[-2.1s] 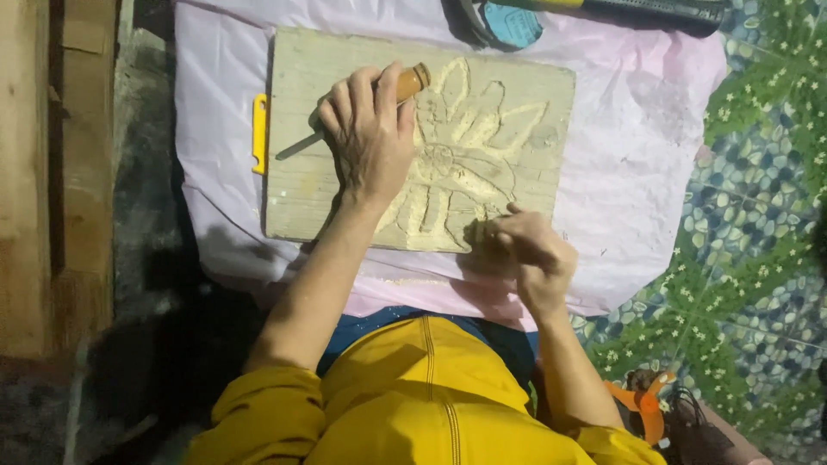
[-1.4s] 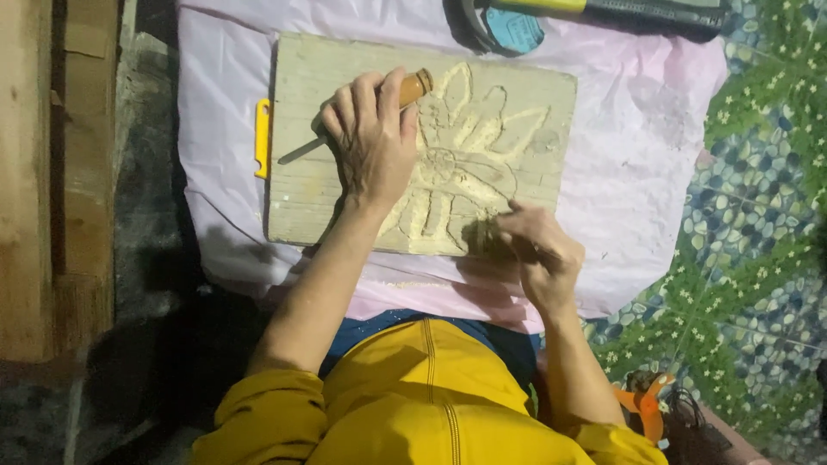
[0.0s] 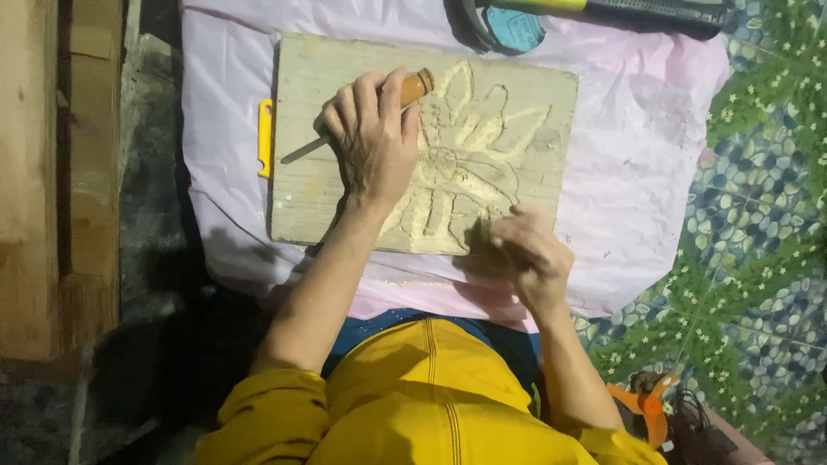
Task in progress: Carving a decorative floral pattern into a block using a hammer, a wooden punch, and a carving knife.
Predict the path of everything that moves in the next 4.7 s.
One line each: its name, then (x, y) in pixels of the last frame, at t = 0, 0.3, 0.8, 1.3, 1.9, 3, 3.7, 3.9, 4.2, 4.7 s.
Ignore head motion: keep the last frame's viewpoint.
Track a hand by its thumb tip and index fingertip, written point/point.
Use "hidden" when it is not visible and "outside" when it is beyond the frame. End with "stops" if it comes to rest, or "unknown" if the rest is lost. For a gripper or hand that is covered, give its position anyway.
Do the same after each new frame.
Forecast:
small steel carving knife: (509, 221) (505, 220) (514, 240) (512, 233) (514, 252) (514, 251) (579, 258) (652, 167) (649, 153) (644, 129)
blue-backed sandpaper piece: (516, 28) (516, 28) (516, 28) (516, 28) (516, 28) (516, 28) (516, 28) (516, 28) (516, 28) (566, 54)
left hand: (416, 106)/(403, 69) (419, 107)/(407, 70) (418, 107)/(405, 71) (422, 105)/(410, 69) (421, 107)/(409, 69) (421, 108)/(409, 72) (407, 80)/(392, 39) (392, 49)/outside (380, 84)/(362, 53) (451, 161)/(432, 120)
right hand: (496, 235)/(488, 236) (498, 232)/(494, 226) (503, 257)/(493, 251) (516, 244)/(505, 237) (496, 272)/(490, 271) (510, 257)/(497, 257) (540, 248)/(539, 245) (612, 180)/(644, 158) (620, 74)/(631, 55) (569, 55)/(576, 51)

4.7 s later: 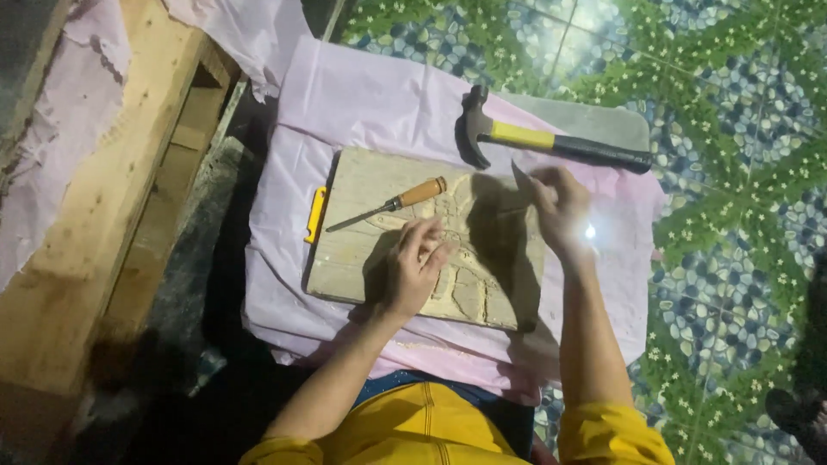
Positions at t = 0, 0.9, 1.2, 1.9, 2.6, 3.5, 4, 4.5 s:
blue-backed sandpaper piece: (525, 181) hidden hidden (498, 287) (494, 294) (501, 302) (507, 292) hidden
left hand: (455, 244)/(441, 218) (476, 246)/(472, 240) (475, 247)/(472, 245) stops
right hand: (529, 183)/(533, 181) (488, 287)/(489, 289) (494, 325)/(494, 326) (516, 292)/(507, 292) (489, 310)/(490, 310) (498, 318)/(504, 312) (500, 303)/(499, 302) (507, 320)/(508, 323)

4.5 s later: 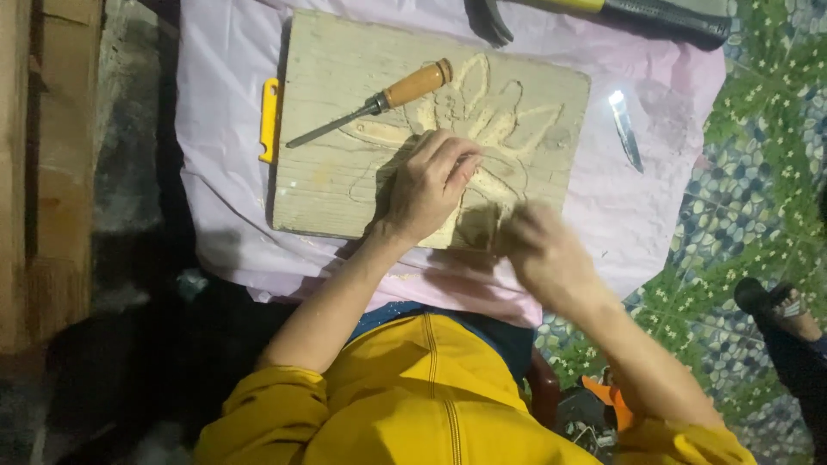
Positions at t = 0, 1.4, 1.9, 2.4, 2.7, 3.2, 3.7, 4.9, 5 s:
blue-backed sandpaper piece: hidden hidden (551, 254) (518, 246) hidden hidden hidden hidden hidden
left hand: (480, 156)/(478, 154) (478, 154)/(479, 151) (489, 203)/(485, 203) (483, 252)/(461, 249) (464, 213)/(450, 207) (472, 218)/(454, 210) stops
right hand: (505, 241)/(505, 243) (490, 225)/(491, 228) (536, 266)/(544, 253) (521, 244)/(507, 231) (496, 217)/(492, 222) (500, 220)/(495, 223) (489, 231)/(492, 216) (485, 255)/(489, 257) (484, 283)/(496, 287)

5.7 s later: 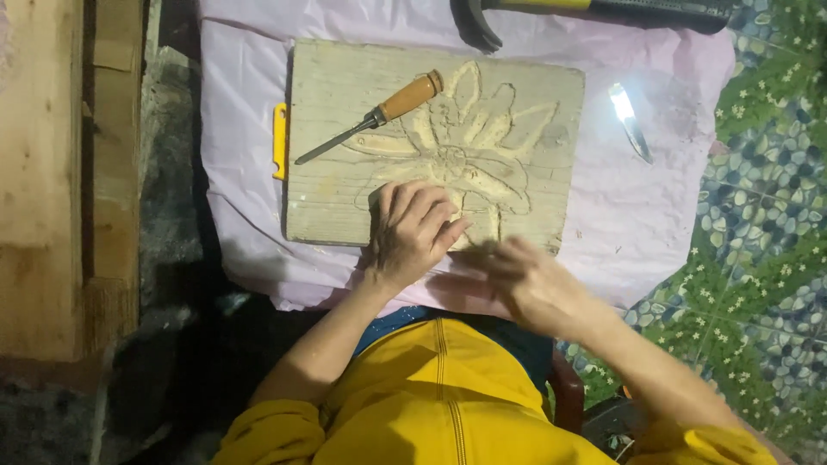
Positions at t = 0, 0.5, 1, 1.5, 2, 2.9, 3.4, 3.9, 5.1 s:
blue-backed sandpaper piece: hidden (496, 213) (487, 246) (493, 212) (497, 210) (541, 251) (500, 205) hidden hidden
left hand: (472, 216)/(454, 213) (469, 214)/(451, 211) (468, 213)/(450, 211) (467, 215)/(451, 212) (468, 214)/(451, 211) (486, 233)/(487, 222) (462, 212)/(455, 204) (464, 211)/(455, 204) (454, 201)/(453, 199)
right hand: (473, 285)/(486, 293) (499, 221)/(494, 212) (474, 261)/(482, 246) (482, 228)/(495, 224) (486, 228)/(493, 224) (533, 258)/(525, 248) (485, 208)/(493, 217) (493, 217)/(500, 221) (497, 262)/(492, 269)

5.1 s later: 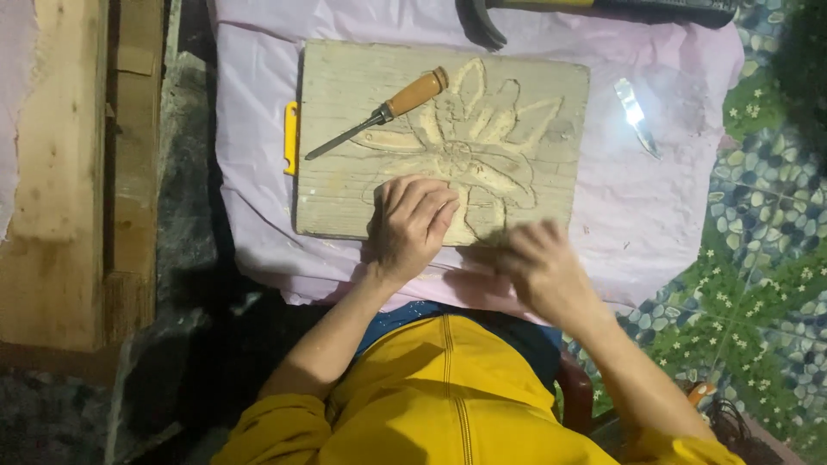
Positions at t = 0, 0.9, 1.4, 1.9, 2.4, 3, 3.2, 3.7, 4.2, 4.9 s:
blue-backed sandpaper piece: hidden (537, 280) (566, 268) (502, 253) (490, 222) hidden hidden hidden hidden (552, 229)
left hand: (460, 199)/(459, 197) (486, 260)/(471, 259) (495, 272)/(477, 266) (469, 235)/(463, 228) (465, 222)/(462, 216) (464, 223)/(461, 215) (464, 222)/(460, 214) (464, 220)/(461, 214) (464, 220)/(460, 213) (489, 201)/(483, 200)
right hand: (504, 260)/(499, 267) (537, 289)/(529, 276) (559, 266)/(551, 258) (504, 249)/(503, 243) (495, 217)/(490, 206) (489, 228)/(496, 234) (487, 226)/(494, 230) (512, 231)/(517, 240) (492, 225)/(496, 237) (562, 227)/(550, 223)

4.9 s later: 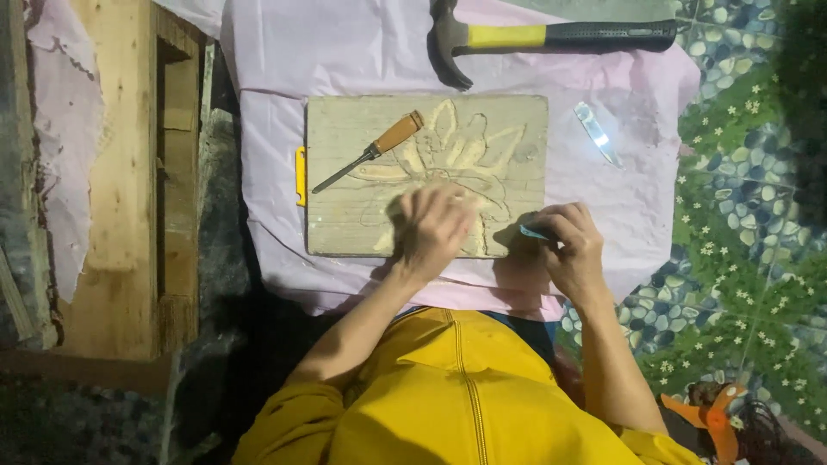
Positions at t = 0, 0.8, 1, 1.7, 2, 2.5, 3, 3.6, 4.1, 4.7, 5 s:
blue-backed sandpaper piece: (534, 232) hidden hidden hidden hidden hidden (512, 271) hidden hidden hidden hidden
left hand: (475, 210)/(470, 210) (434, 194)/(434, 182) (433, 195)/(433, 185) (431, 194)/(432, 185) (431, 193)/(432, 184) (436, 195)/(437, 186) (487, 254)/(482, 246) (442, 219)/(435, 223) (418, 202)/(415, 205) stops
right hand: (544, 231)/(529, 226) (463, 201)/(457, 197) (498, 207)/(499, 203) (528, 214)/(528, 214) (492, 222)/(485, 222) (489, 244)/(486, 250) (527, 272)/(504, 263) (475, 228)/(483, 240) (445, 212)/(449, 219) (457, 216)/(459, 225) (443, 233)/(452, 236)

